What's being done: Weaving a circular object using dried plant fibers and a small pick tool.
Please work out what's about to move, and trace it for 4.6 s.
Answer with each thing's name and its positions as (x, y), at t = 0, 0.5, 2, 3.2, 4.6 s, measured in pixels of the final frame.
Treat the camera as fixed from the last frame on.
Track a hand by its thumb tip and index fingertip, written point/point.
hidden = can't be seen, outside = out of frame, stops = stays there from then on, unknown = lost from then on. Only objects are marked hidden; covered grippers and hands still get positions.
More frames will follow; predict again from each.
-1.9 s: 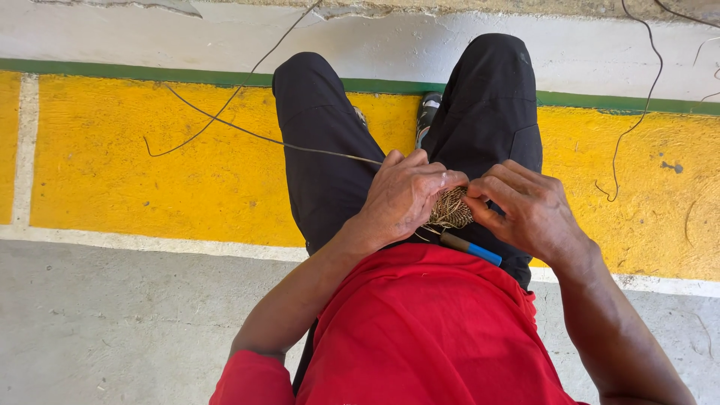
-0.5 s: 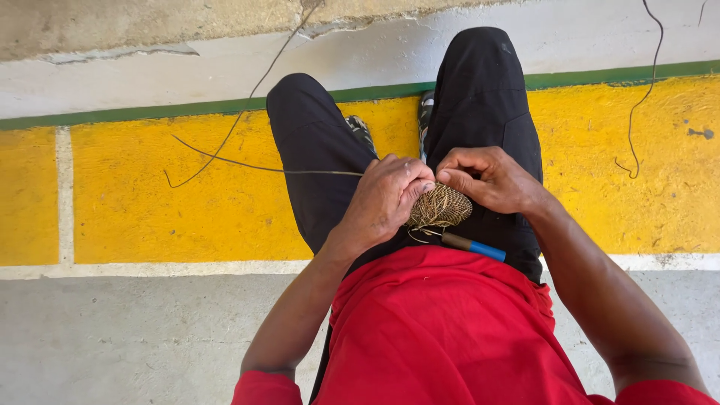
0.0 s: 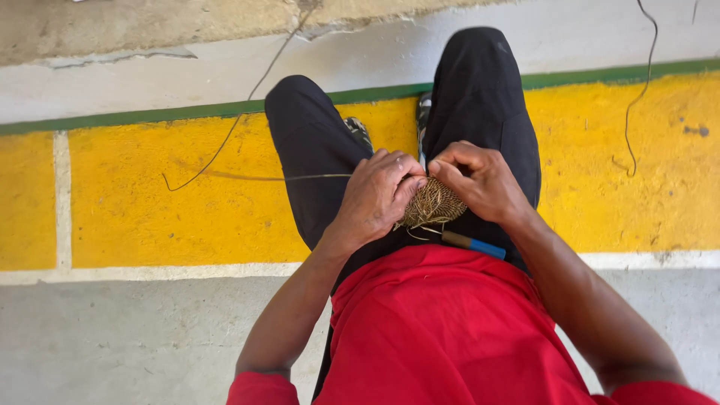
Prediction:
small round woven fiber piece: (432, 202) (425, 200) (425, 197) (436, 189) (414, 190)
blue-handled pick tool: (471, 243) (471, 243) (471, 243) (462, 219) (441, 211)
left hand: (422, 180)/(418, 179) (409, 177)/(432, 160) (420, 182)/(410, 167) (428, 184)/(422, 175) (400, 166)/(402, 170)
right hand: (434, 167)/(438, 172) (438, 182)/(435, 171) (450, 184)/(454, 163) (449, 226)/(451, 194) (451, 5)/(452, 7)

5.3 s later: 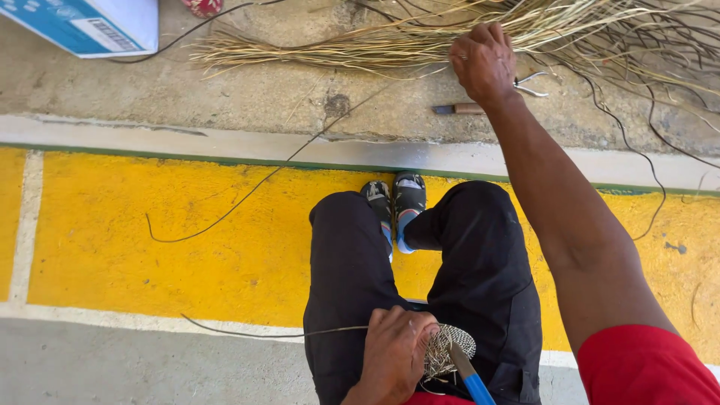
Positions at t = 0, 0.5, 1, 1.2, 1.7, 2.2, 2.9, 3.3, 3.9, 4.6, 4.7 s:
small round woven fiber piece: (447, 349) (452, 354) (453, 381) (455, 395) (457, 402) (454, 399) (459, 390) (472, 393) (468, 403) (458, 400) (457, 403)
blue-handled pick tool: (470, 376) (483, 382) outside outside outside outside outside outside outside stops
long pale fiber strand: hidden hidden (393, 298) (383, 311) (397, 331) (493, 326) (507, 307) (514, 297) outside outside outside
left hand: (435, 327)/(434, 323) (444, 326)/(441, 323) (442, 344)/(441, 309) (450, 355)/(459, 337) (444, 366)/(449, 358) (444, 368)/(447, 363) (450, 369)/(443, 353) (468, 378)/(464, 370) (469, 384)/(463, 371) (458, 379)/(454, 366) (459, 383)/(456, 372)
right hand: (453, 61)/(454, 54) (604, 3)/(586, 14) (467, 323)/(466, 310) (471, 370)/(469, 356) (575, 362)/(572, 344) (600, 316)/(581, 287) outside outside outside (479, 403)/(485, 404) (475, 392)/(481, 394)

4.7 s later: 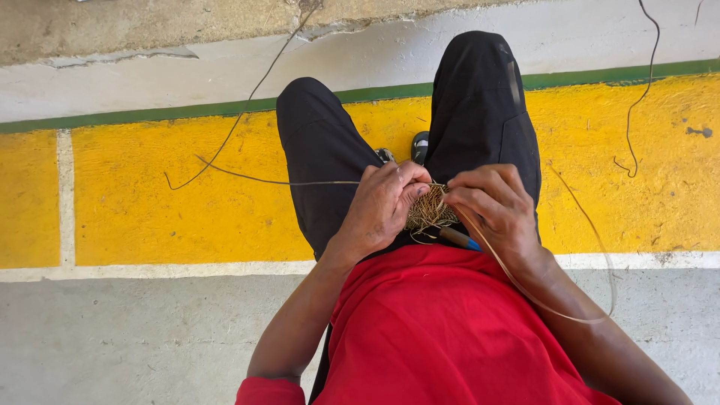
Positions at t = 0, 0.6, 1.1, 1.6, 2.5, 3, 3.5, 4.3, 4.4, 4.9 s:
small round woven fiber piece: (430, 208) (441, 219) (444, 215) (444, 220) (447, 219) (446, 217) (442, 206) stops
long pale fiber strand: (551, 308) (511, 223) (442, 249) (483, 146) (579, 48) (549, 117) (535, 129) (486, 177) (436, 150) (360, 133)
left hand: (429, 187)/(427, 183) (426, 211)/(420, 195) (425, 208)/(437, 194) (428, 209)/(440, 199) (431, 205)/(441, 199) (435, 204)/(444, 198) (442, 196)/(436, 186) (426, 165)/(435, 177) (416, 168)/(439, 173) (433, 170)/(438, 177)
right hand: (448, 203)/(450, 195) (437, 199)/(428, 200) (470, 120)/(461, 129) outside (571, 40)/(541, 55) outside/(663, 35) (669, 159)/(578, 175) (695, 218)/(695, 256) (654, 177)/(652, 195) (538, 201)/(514, 203)

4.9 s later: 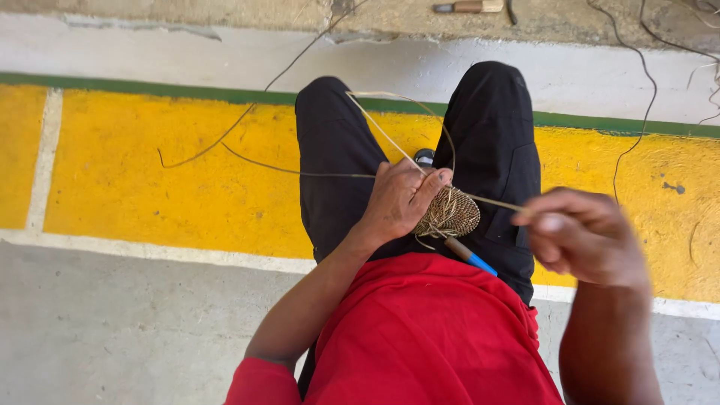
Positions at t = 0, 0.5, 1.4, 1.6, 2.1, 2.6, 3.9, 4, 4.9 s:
small round woven fiber piece: (448, 213) (447, 209) (446, 219) (446, 221) (454, 241) (454, 243) (459, 221) stops
long pale fiber strand: (382, 133) (312, 132) (309, 173) (328, 161) (347, 170) (430, 281) (567, 205) (546, 270) (530, 151)
left hand: (446, 177)/(446, 187) (458, 201)/(457, 177) (450, 209)/(458, 190) (444, 208)/(459, 184) (429, 234)/(459, 216) (424, 232)/(456, 219) (441, 209)/(456, 199) (442, 210)/(458, 202) (445, 200)/(448, 187)
right hand: (539, 216)/(517, 216) (464, 199)/(473, 193) (456, 207)/(460, 201) (456, 210)/(459, 203) (461, 218)/(451, 212) (483, 145)/(479, 158) (456, 159)/(449, 148) (458, 177)/(450, 173) (608, 101)/(593, 107)

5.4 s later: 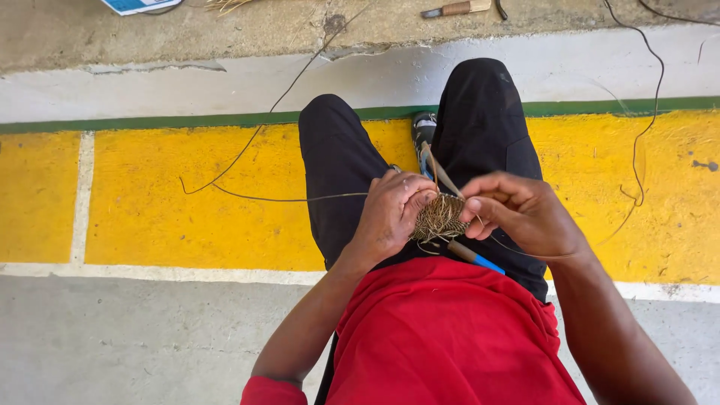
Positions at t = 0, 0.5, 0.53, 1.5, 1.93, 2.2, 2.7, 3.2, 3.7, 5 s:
small round woven fiber piece: (439, 217) (444, 222) (445, 222) (446, 211) (449, 212) (448, 214) (440, 219) (440, 224) (451, 237) (441, 228)
long pale fiber strand: (512, 247) (542, 246) (543, 246) (318, 178) (305, 210) (315, 229) (346, 290) (333, 305) (304, 298) (482, 185)
left hand: (437, 194)/(436, 192) (443, 199)/(438, 201) (441, 193)/(435, 205) (438, 196)/(443, 181) (443, 201)/(447, 185) (444, 201)/(446, 185) (442, 205)/(448, 189) (435, 213)/(452, 192) (425, 236)/(453, 216) (439, 216)/(440, 208)
right hand: (476, 204)/(468, 185) (463, 195)/(455, 197) (462, 198)/(453, 200) (473, 202)/(483, 193) (469, 193)/(478, 189) (467, 193)/(478, 187) (451, 209)/(452, 200) (447, 217)/(457, 208) (450, 223)/(440, 219) (457, 230)/(463, 225)

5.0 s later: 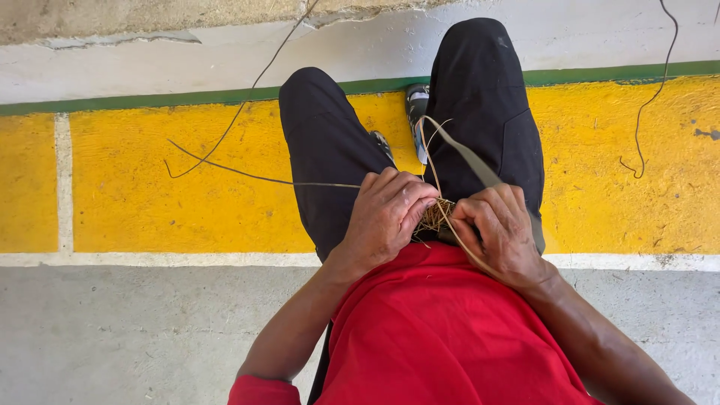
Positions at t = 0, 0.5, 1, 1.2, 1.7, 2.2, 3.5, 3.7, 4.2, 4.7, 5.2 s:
small round woven fiber piece: (435, 216) (444, 220) (431, 225) (435, 227) (436, 221) (447, 227) (452, 214) (454, 215) (448, 215) (435, 207) (432, 213)
long pale fiber strand: (478, 169) (511, 303) (479, 335) (518, 386) (487, 363) (468, 324) (410, 128) (334, 134) (333, 128) (387, 114) (437, 100)
left hand: (433, 203)/(434, 195) (430, 212)/(446, 196) (431, 216)/(439, 202) (428, 221)/(445, 209) (429, 213)/(440, 200) (430, 222)/(447, 210) (431, 204)/(450, 193) (430, 207)/(452, 196) (424, 207)/(448, 196) (428, 184)/(429, 181) (427, 180)/(430, 188)
right hand: (452, 216)/(459, 211) (480, 220)/(485, 201) (442, 225)/(454, 219) (451, 225)/(454, 216) (445, 212)/(449, 203) (459, 139)/(475, 151) (421, 50)/(450, 86) (404, 47)/(429, 85) (404, 35)/(422, 69) unknown

